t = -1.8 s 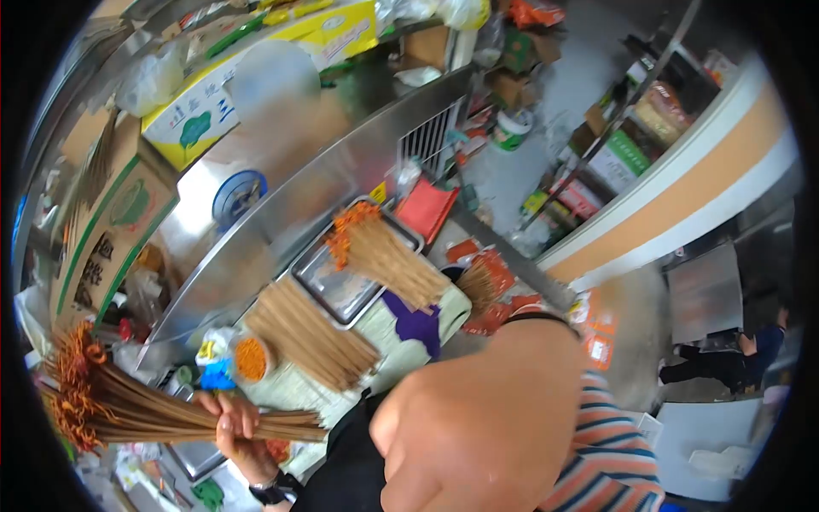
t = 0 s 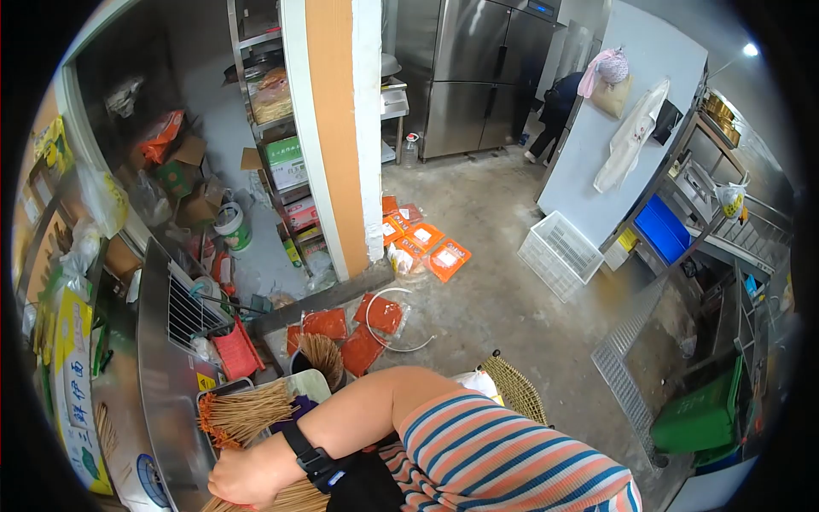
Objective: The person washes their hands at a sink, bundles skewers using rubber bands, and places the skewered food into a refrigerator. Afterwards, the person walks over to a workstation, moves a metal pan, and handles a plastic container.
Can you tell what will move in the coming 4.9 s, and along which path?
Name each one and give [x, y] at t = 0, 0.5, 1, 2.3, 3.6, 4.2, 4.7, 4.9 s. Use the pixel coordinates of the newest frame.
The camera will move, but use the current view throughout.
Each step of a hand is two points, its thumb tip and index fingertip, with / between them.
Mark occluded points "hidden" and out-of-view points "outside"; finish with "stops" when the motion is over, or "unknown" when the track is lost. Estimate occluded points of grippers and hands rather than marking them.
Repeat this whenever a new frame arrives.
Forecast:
red rubber band: hidden hidden hidden [226, 502] outside outside outside outside

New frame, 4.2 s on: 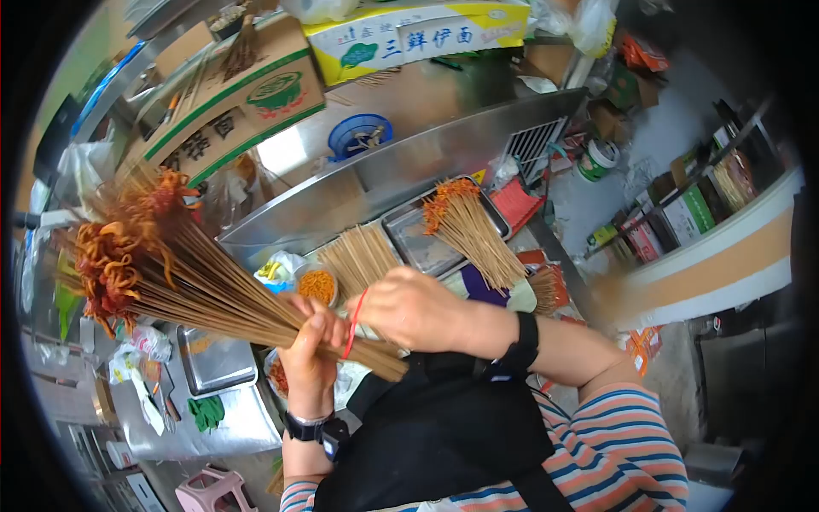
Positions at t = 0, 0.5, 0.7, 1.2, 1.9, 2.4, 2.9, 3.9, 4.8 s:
smaller bundle of food skewers: [218, 294] [327, 282] [373, 292] [398, 284] [435, 251] stops
larger bundle of food skewers: [473, 233] [473, 233] [473, 233] [469, 227] [508, 234] [423, 248] [466, 240] [496, 189] [492, 187]
red rubber band: [354, 323] [382, 357] [390, 353] [405, 346] [455, 289] hidden hidden hidden [443, 292]
left hand: [321, 316]/[309, 307] [384, 326]/[381, 323] [398, 329]/[399, 332] [413, 318]/[412, 315] [455, 265]/[452, 269] [440, 260]/[451, 255] [469, 287]/[459, 264] [504, 185]/[494, 173] [523, 193]/[517, 181]
right hand: [379, 316]/[361, 310] [441, 302]/[432, 304] [468, 282]/[487, 248] [488, 270]/[503, 235] [520, 293]/[520, 276] [468, 312]/[470, 287] [495, 303]/[491, 289] [498, 136]/[492, 135] [513, 153]/[510, 158]

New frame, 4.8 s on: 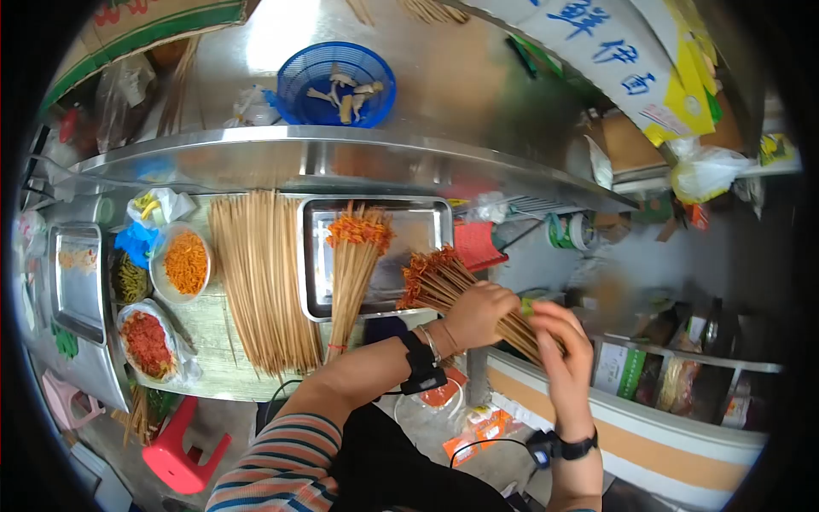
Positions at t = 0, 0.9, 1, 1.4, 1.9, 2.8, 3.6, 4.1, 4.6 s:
larger bundle of food skewers: [476, 305] [235, 325] [192, 327] [71, 349] [66, 364] [81, 395] [84, 395] [83, 388] [76, 379]
blue rubber gloves: [136, 243] [136, 243] [136, 243] [136, 243] [136, 243] [142, 241] [144, 235] [147, 235] [156, 233]
left hand: [506, 326]/[511, 308] [271, 442]/[282, 420] [217, 434]/[220, 393] [81, 387]/[88, 338] [75, 402]/[72, 360] [104, 421]/[102, 399] [110, 422]/[107, 400] [109, 417]/[106, 394] [98, 412]/[100, 389]
right hand: [549, 331]/[536, 319] [310, 431]/[316, 399] [264, 432]/[266, 397] [149, 425]/[142, 398] [136, 432]/[126, 403] [157, 245]/[155, 245] [154, 229]/[159, 222] [159, 245]/[161, 242] [165, 241]/[168, 240]

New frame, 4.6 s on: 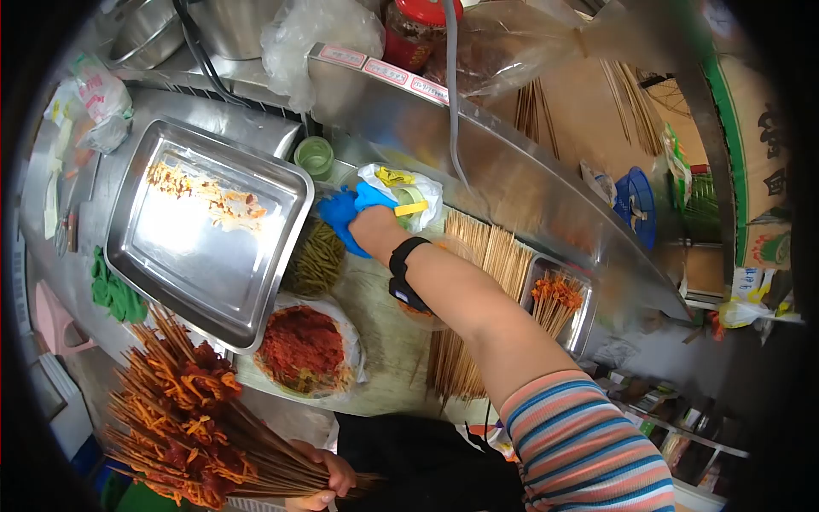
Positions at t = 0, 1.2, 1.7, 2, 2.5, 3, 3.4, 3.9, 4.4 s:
larger bundle of food skewers: [230, 438] [227, 479] outside outside hidden hidden hidden hidden hidden
red rubber band: hidden [455, 326] hidden hidden hidden hidden outside stops
left hand: [336, 502]/[316, 456] outside/[330, 498] outside outside outside unknown
right hand: [365, 229]/[367, 230] [466, 321]/[455, 294] unknown

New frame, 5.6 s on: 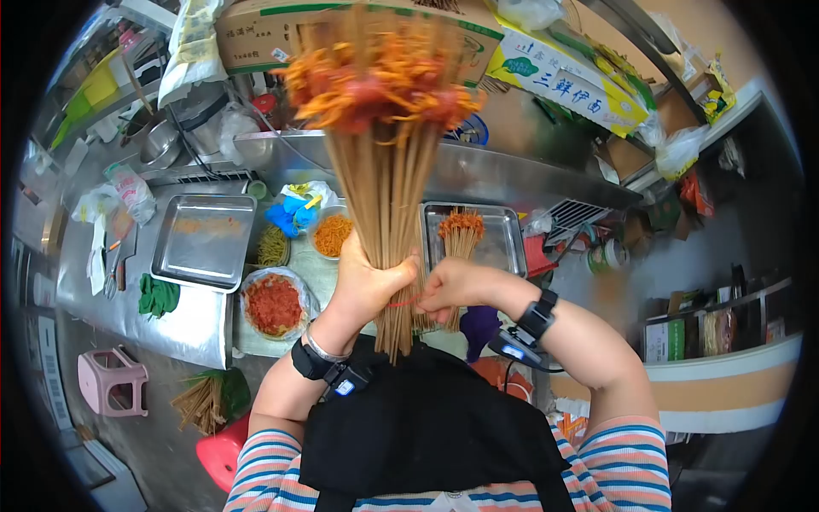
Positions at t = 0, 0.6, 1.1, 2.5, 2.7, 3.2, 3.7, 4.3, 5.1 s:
smaller bundle of food skewers: [456, 253] [456, 253] [456, 253] [456, 253] [456, 253] [456, 253] [461, 262] [476, 265] [480, 275]
larger bundle of food skewers: [388, 198] [388, 229] [391, 234] [433, 207] [494, 227] [564, 289] [535, 339] [499, 271] [498, 282]
red rubber band: [454, 300] [454, 300] [454, 300] [454, 300] [454, 300] [454, 300] hidden hidden [479, 331]
red rubber band: [401, 305] [409, 320] [412, 340] [455, 300] [492, 320] [551, 353] [531, 386] [493, 293] [495, 316]
left hand: [415, 257]/[404, 224] [421, 271]/[415, 251] [422, 293]/[414, 275] [471, 269]/[473, 227] [512, 293]/[522, 261] [466, 298]/[460, 289] [465, 300]/[459, 296] [480, 294]/[479, 302] [471, 271]/[481, 288]
right hand: [421, 301]/[430, 306] [432, 338]/[429, 327] [435, 356]/[449, 354] [436, 332]/[430, 301] [465, 347]/[457, 324] [537, 356]/[543, 349] [524, 392]/[526, 386] [483, 304]/[480, 300] [488, 330]/[487, 315]

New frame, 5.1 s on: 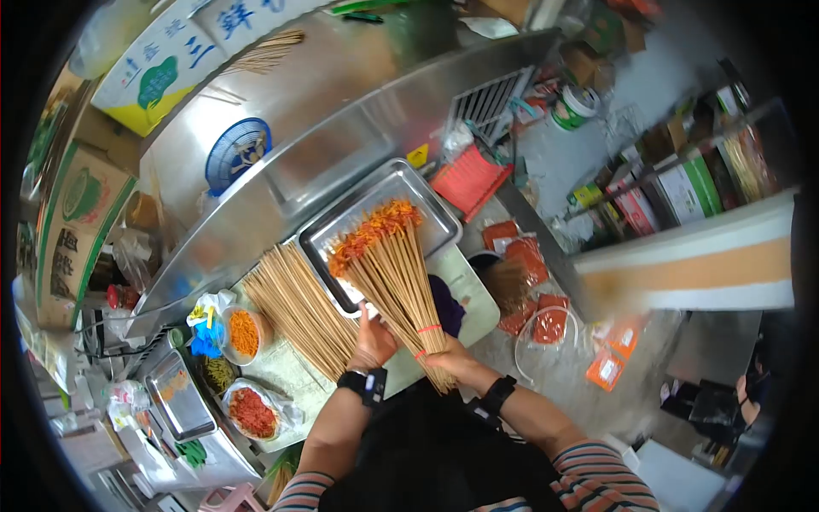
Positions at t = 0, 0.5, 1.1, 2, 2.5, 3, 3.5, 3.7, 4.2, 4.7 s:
smaller bundle of food skewers: [381, 292] [373, 383] [383, 439] [387, 420] [412, 425] [564, 419] [705, 422] [707, 423] [713, 454] [715, 440]
larger bundle of food skewers: [409, 284] [431, 403] [428, 482] [427, 469] [468, 468] [606, 455] [715, 439] [712, 439] [709, 468] [711, 453]
red rubber band: [429, 329] [468, 436] [446, 500] [446, 498] [469, 497] [549, 496] [653, 490] [659, 483] [667, 498] [684, 475]
left hand: [363, 300]/[397, 299] [448, 424]/[472, 399] outside/[461, 499] [439, 502]/[470, 464] [456, 496]/[496, 448] [593, 486]/[617, 436] [685, 464]/[699, 442] [680, 454]/[691, 435] [712, 449]/[702, 463] [713, 441]/[705, 449]
right hand: [423, 356]/[419, 332] [482, 453]/[493, 425] [453, 481]/[478, 467] [442, 489]/[472, 466] [456, 498]/[507, 477] [534, 488]/[589, 472] [644, 486]/[674, 478] [653, 486]/[678, 486] [664, 496]/[675, 507] [682, 471]/[688, 479]

